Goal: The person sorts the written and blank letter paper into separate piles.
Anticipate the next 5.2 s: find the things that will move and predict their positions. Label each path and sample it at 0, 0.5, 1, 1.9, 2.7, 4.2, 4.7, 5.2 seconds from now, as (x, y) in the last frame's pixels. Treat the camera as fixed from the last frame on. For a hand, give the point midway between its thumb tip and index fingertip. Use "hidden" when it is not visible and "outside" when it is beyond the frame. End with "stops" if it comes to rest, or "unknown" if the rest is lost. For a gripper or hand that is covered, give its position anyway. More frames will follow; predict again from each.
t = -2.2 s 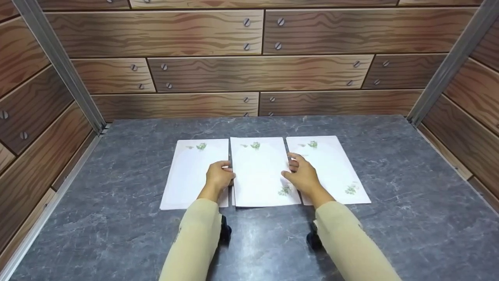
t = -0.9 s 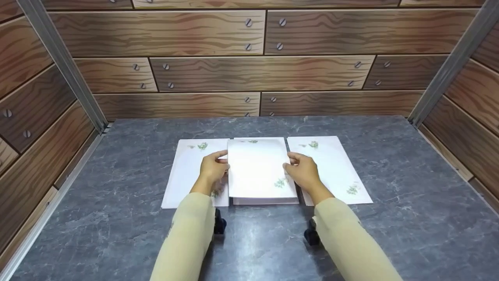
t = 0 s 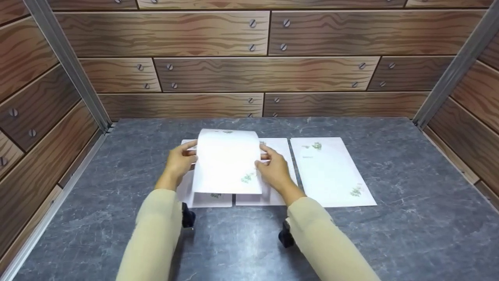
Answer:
white floral letter paper: (228, 158) (207, 171) (202, 173) stops
left hand: (206, 153) (188, 163) (182, 168) (183, 167) (195, 159) (245, 164) (246, 165) (245, 168)
right hand: (266, 157) (246, 167) (239, 174) (239, 173) (259, 162) (297, 163) (298, 165) (297, 167)

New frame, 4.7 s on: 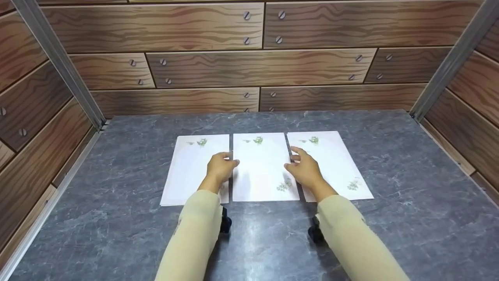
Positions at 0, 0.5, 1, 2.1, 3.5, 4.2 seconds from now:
white floral letter paper: (263, 165) (263, 166) (262, 166) (263, 164) (235, 158) (213, 167)
left hand: (243, 161) (242, 164) (242, 167) (241, 166) (212, 155) (192, 160)
right hand: (295, 159) (294, 161) (294, 162) (297, 163) (273, 158) (252, 164)

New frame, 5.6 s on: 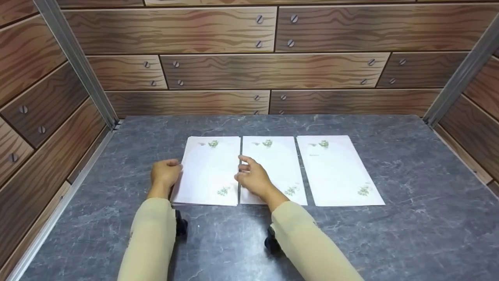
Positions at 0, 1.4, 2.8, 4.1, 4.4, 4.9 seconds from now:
left hand: (188, 166) (197, 148) (253, 161) (255, 176) (259, 180) (261, 180)
right hand: (245, 168) (261, 153) (301, 160) (302, 173) stops

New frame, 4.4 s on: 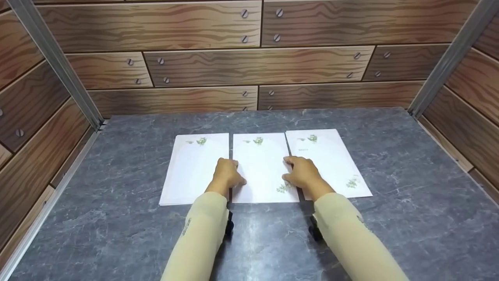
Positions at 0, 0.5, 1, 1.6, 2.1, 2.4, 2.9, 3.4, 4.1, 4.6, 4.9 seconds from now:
white floral letter paper: (262, 166) (262, 166) (262, 167) (263, 167) (262, 165) (263, 164) (266, 162) (262, 159) (226, 157) (209, 165) (205, 166)
left hand: (249, 176) (251, 176) (251, 177) (252, 177) (252, 174) (252, 171) (245, 164) (241, 160) (206, 159) (191, 162) (186, 163)
right hand: (290, 170) (290, 170) (290, 173) (290, 171) (292, 165) (294, 159) (299, 158) (293, 156) (261, 162) (246, 165) (241, 165)

